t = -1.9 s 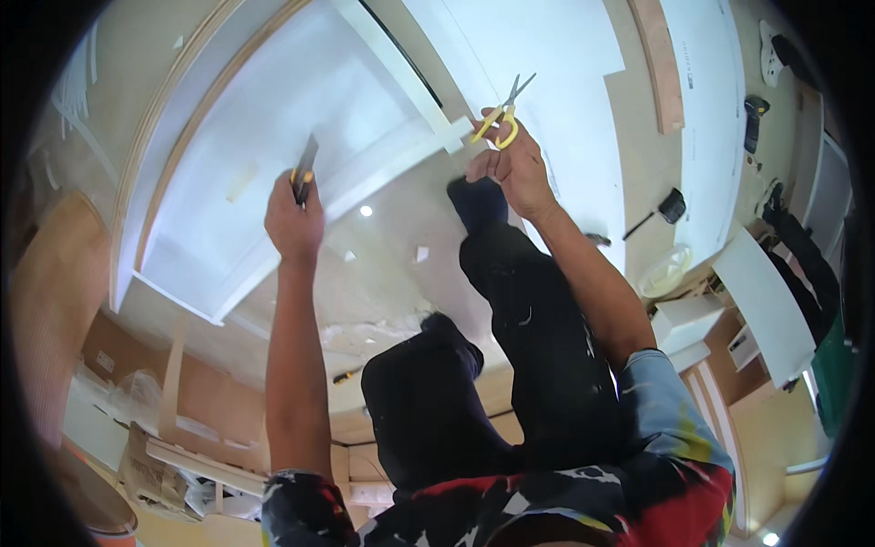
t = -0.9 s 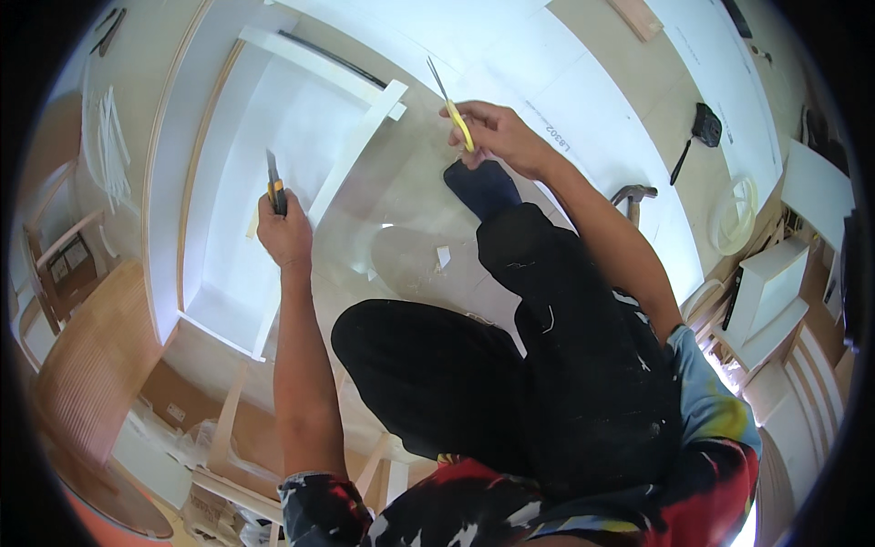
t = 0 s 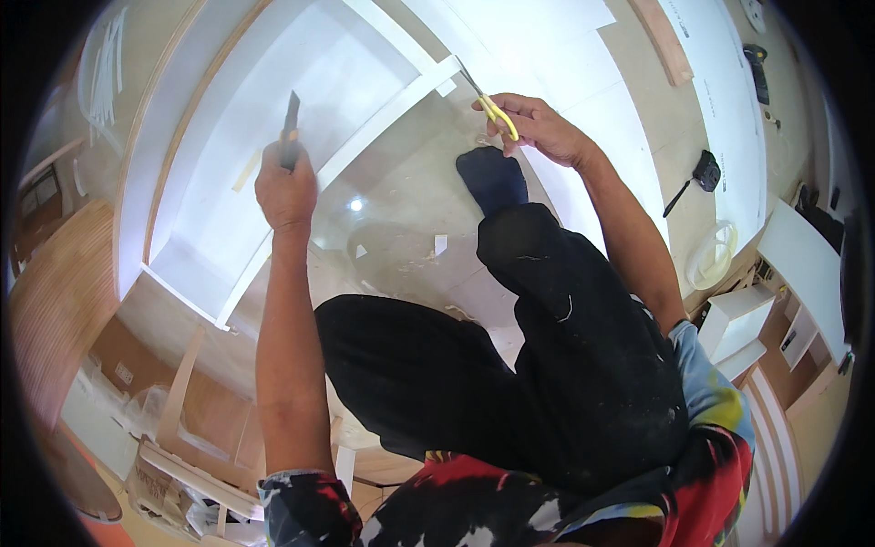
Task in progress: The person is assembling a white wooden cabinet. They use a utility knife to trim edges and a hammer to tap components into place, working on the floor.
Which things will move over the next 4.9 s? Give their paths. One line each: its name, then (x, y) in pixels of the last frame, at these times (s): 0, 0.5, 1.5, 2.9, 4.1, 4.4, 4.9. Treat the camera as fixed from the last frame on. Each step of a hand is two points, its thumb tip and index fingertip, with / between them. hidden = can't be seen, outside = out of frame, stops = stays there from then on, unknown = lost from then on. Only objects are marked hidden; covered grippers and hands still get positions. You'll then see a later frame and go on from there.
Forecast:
yellow-handled scissors: (485, 101) (470, 99) (471, 100) (468, 96) (475, 46) (469, 50) (529, 69)
black and orange utility knife: (288, 141) (288, 139) (290, 141) (292, 140) (307, 136) (302, 134) (367, 239)
left hand: (297, 144)/(290, 156) (298, 144)/(290, 153) (298, 144)/(291, 155) (299, 145)/(291, 155) (310, 152)/(298, 153) (303, 150)/(289, 144) (356, 220)/(366, 222)
right hand: (497, 117)/(475, 109) (482, 117)/(460, 104) (480, 122)/(462, 109) (475, 119)/(458, 106) (472, 63)/(467, 65) (480, 66)/(465, 69) (556, 83)/(530, 84)

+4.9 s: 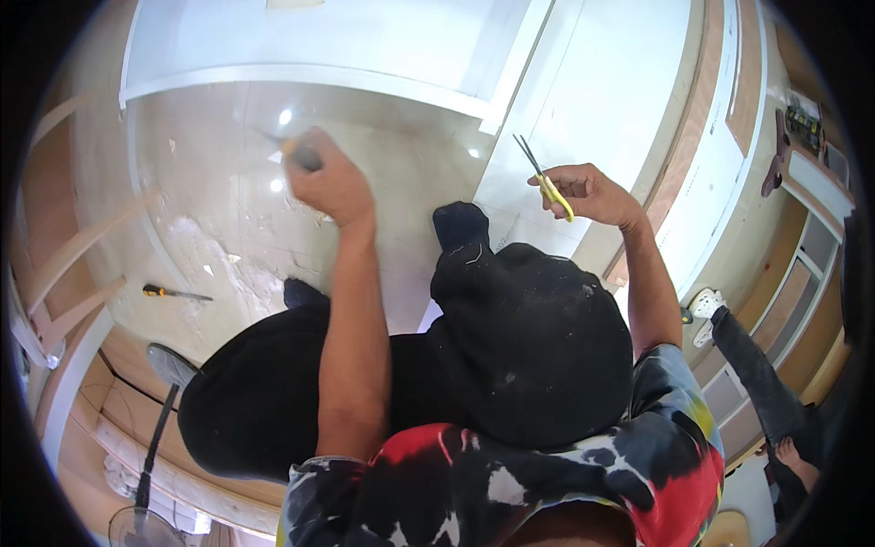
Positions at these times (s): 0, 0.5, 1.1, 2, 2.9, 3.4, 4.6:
yellow-handled scissors: (543, 179) (527, 137) (526, 136) (523, 134) (552, 151) (492, 58) (183, 55)
black and orange utility knife: (301, 153) (398, 138) (460, 141) (467, 137) (393, 166) (262, 105) (137, 113)
left hand: (313, 130)/(314, 140) (422, 123)/(423, 131) (487, 134)/(488, 139) (493, 128)/(495, 137) (407, 158)/(399, 153) (267, 88)/(280, 83) (140, 93)/(143, 89)
right hand: (548, 206)/(530, 187) (541, 159)/(518, 140) (538, 153)/(522, 143) (539, 155)/(519, 143) (540, 167)/(541, 145) (481, 82)/(488, 67) (180, 77)/(189, 55)

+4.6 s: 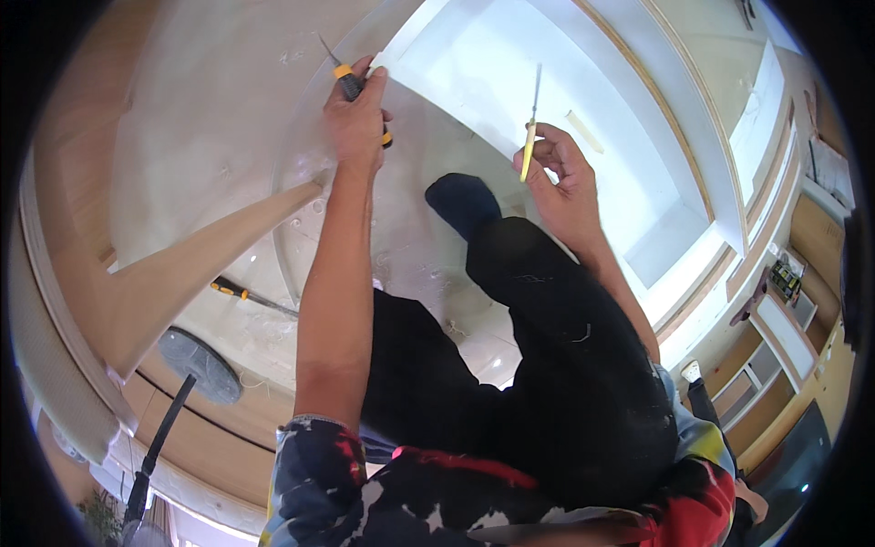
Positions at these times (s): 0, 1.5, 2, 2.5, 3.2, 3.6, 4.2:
yellow-handled scissors: (530, 130) (444, 141) (445, 141) (436, 141) (472, 169) (550, 218) (599, 301)
black and orange utility knife: (354, 89) (383, 140) (382, 136) (384, 142) (359, 162) (381, 146) (371, 112)
left hand: (383, 71)/(373, 62) (404, 122)/(406, 123) (404, 120)/(409, 121) (404, 123)/(410, 124) (374, 140)/(378, 147) (395, 121)/(392, 117) (395, 103)/(382, 103)
right hand: (524, 157)/(530, 133) (459, 154)/(463, 149) (467, 156)/(463, 149) (454, 151)/(456, 151) (491, 196)/(481, 178) (550, 234)/(549, 212) (591, 295)/(597, 289)

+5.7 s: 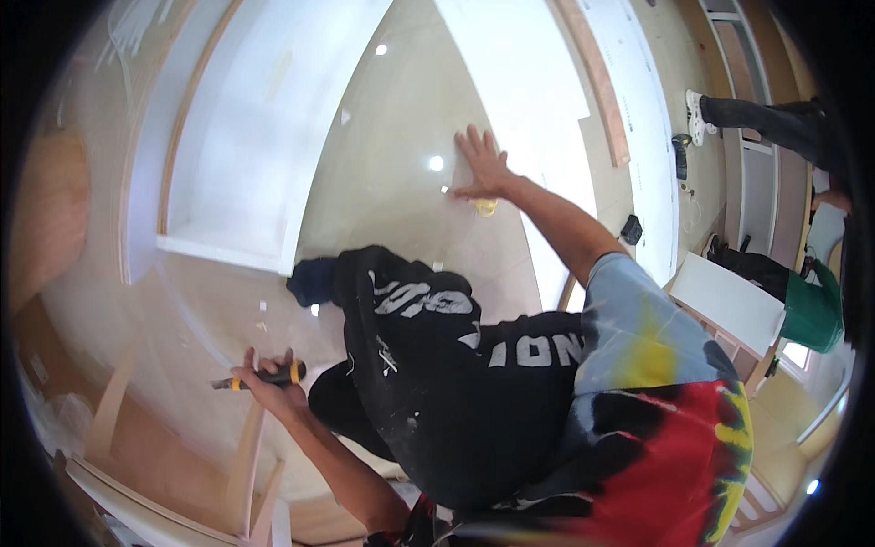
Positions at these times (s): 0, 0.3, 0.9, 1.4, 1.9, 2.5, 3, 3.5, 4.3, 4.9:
black and orange utility knife: (262, 377) (280, 332) (276, 343) (305, 352) (283, 326) (311, 346) (281, 350) (263, 351) hidden hidden
left hand: (232, 370)/(251, 348) (240, 317)/(263, 299) (252, 333)/(257, 322) (281, 346)/(287, 333) (265, 308)/(274, 308) (330, 288)/(331, 289) (278, 342)/(276, 344) (273, 304)/(274, 305) (369, 228)/(349, 219) (367, 218)/(350, 207)
right hand: (454, 199)/(458, 135) (452, 197)/(460, 140) (480, 228)/(464, 180) (476, 220)/(470, 194) (532, 221)/(532, 205) (624, 340)/(630, 335) (680, 369)/(680, 373) (669, 349)/(680, 351) (530, 211)/(553, 175) (627, 338)/(646, 336)

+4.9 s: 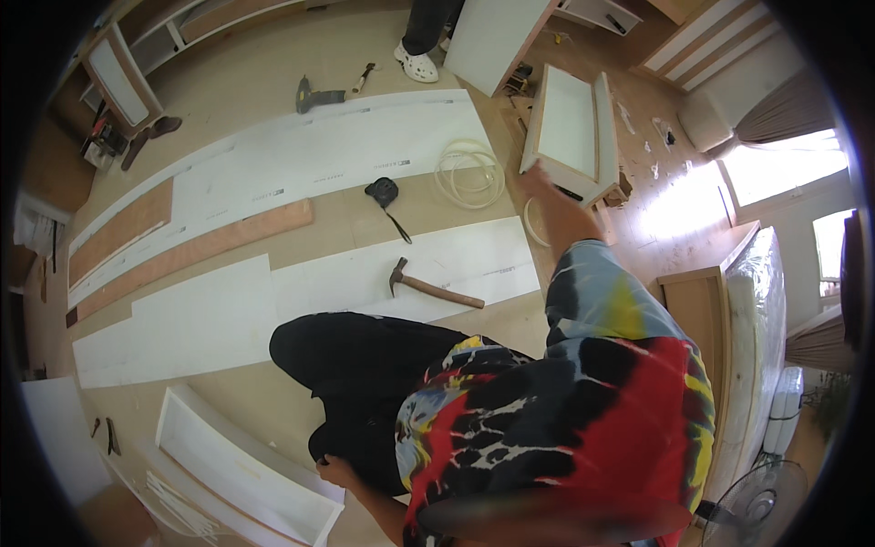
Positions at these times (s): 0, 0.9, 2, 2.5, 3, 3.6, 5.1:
right hand: (516, 189)/(520, 159) (547, 206)/(563, 182) (473, 286)/(473, 268) (491, 245)/(493, 227) (549, 144)/(560, 123) (546, 129)/(559, 106) (522, 173)/(532, 157)

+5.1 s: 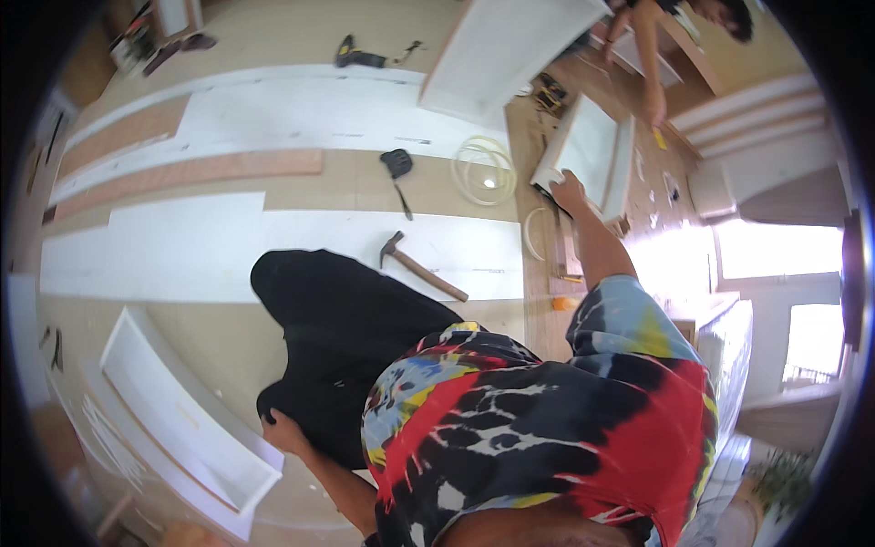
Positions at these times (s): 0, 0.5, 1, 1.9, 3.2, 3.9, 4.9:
yellow utility knife: (659, 137) (659, 137) (596, 169) (274, 325) (298, 320) (290, 322) (287, 432)
left hand: (272, 410)/(263, 416) (270, 406)/(264, 411) (273, 407)/(265, 410) (285, 331)/(283, 313) (290, 318)/(300, 296) (288, 329)/(302, 311) (281, 436)/(287, 428)
right hand: (551, 182)/(564, 170) (617, 168)/(607, 169) (593, 167)/(588, 166) (301, 336)/(304, 333) (298, 311)/(309, 331) (301, 324)/(305, 329) (427, 282)/(435, 266)

